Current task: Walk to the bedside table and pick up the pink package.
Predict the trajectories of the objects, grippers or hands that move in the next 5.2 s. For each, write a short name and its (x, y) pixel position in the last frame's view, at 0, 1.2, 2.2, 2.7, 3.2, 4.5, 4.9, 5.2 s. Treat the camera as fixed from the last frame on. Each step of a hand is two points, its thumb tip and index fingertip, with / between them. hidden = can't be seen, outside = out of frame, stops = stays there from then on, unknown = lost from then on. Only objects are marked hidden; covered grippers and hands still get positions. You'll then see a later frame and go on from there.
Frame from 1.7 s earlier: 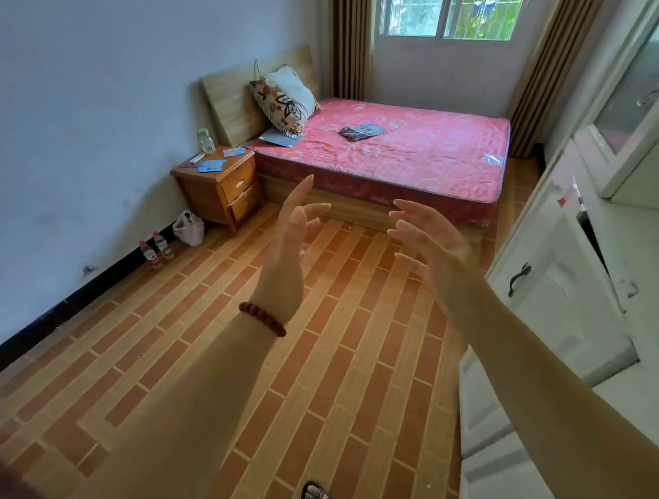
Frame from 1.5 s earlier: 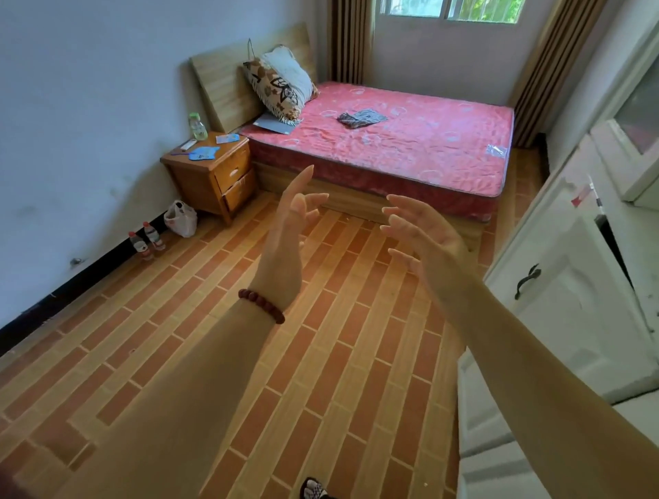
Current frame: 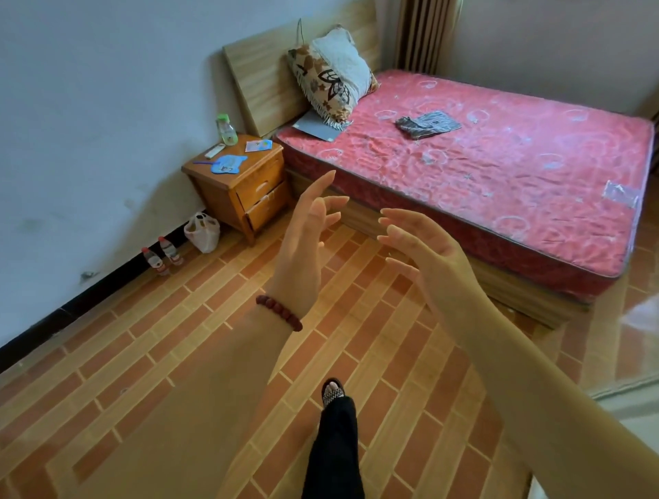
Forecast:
left hand: (321, 196)/(339, 170) (330, 46)/(347, 43) (303, 3)/(309, 10) (299, 0)/(304, 7) (289, 1)/(292, 6) (211, 43)/(209, 56) (217, 69)/(218, 78) (223, 97)/(226, 105)
right hand: (382, 227)/(377, 212) (367, 65)/(365, 58) (323, 16)/(321, 15) (318, 14)/(315, 11) (308, 9)/(305, 8) (222, 55)/(216, 56) (231, 71)/(229, 76) (240, 93)/(238, 97)

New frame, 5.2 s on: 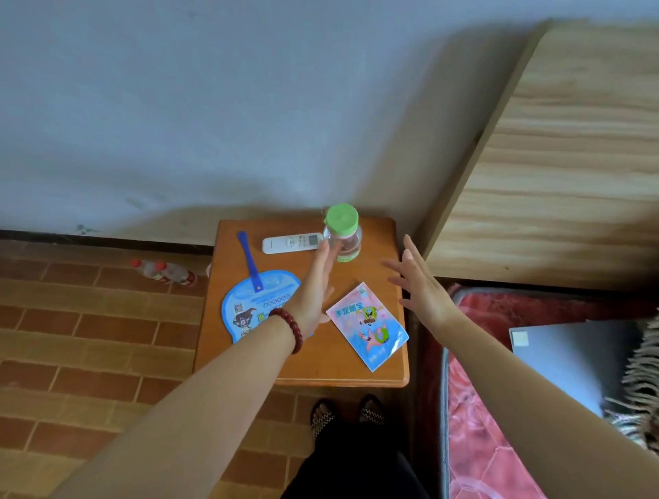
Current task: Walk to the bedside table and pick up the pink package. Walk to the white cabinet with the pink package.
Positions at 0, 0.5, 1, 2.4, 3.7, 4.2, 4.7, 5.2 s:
pink and blue cartoon package: (367, 326) (367, 326) (367, 326) (378, 279) (83, 135) outside hidden hidden
left hand: (323, 239)/(340, 236) (333, 280)/(339, 292) (329, 274)/(332, 303) (346, 237)/(338, 240) (2, 152)/outside outside unknown
right hand: (404, 247)/(407, 231) (387, 278)/(389, 269) (388, 281)/(388, 277) (391, 259)/(391, 235) (146, 66)/(150, 28) outside unknown

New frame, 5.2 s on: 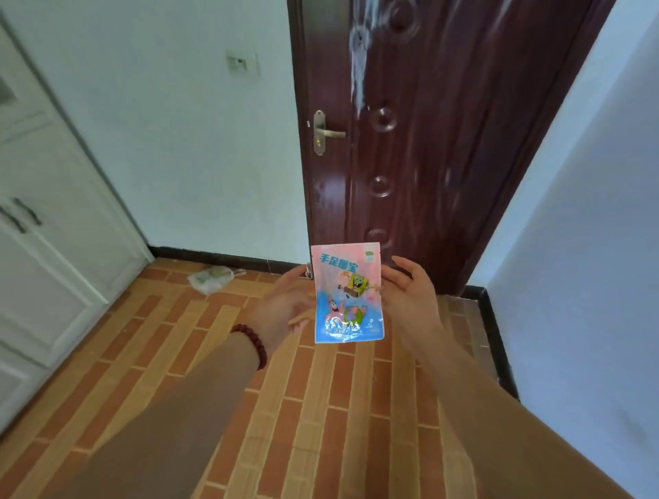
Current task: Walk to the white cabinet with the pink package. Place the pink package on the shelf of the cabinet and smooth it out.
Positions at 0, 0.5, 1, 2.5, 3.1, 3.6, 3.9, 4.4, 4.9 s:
pink and blue cartoon package: (347, 292) (200, 242) (56, 222) outside outside outside outside outside outside
left hand: (316, 303)/(312, 270) (171, 251)/(165, 230) (22, 235)/(16, 219) outside outside outside outside outside outside
right hand: (373, 284)/(387, 263) (223, 232)/(231, 214) (84, 212)/(84, 193) outside outside outside outside outside outside

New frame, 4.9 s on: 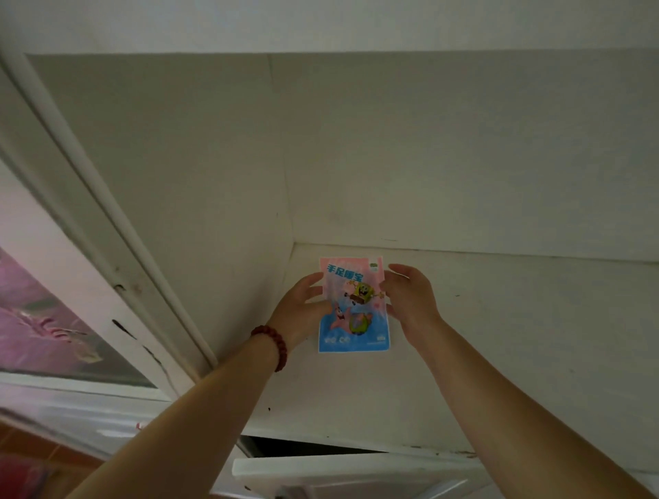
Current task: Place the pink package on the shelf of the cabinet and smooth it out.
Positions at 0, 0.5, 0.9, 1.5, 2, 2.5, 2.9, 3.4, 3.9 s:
pink and blue cartoon package: (353, 305) (357, 312) (356, 311) (357, 310) (349, 300) (336, 280) (336, 278) (328, 272) (323, 269)
left hand: (333, 307)/(326, 274) (351, 332)/(347, 291) (353, 348)/(352, 304) (346, 343)/(354, 311) (341, 332)/(347, 302) (321, 303)/(335, 279) (333, 315)/(338, 285) (331, 309)/(331, 282) (329, 302)/(329, 275)
right hand: (382, 287)/(387, 269) (375, 311)/(370, 289) (358, 346)/(365, 303) (360, 341)/(367, 299) (357, 329)/(363, 292) (356, 308)/(361, 280) (344, 320)/(345, 291) (335, 312)/(338, 286) (337, 307)/(338, 279)

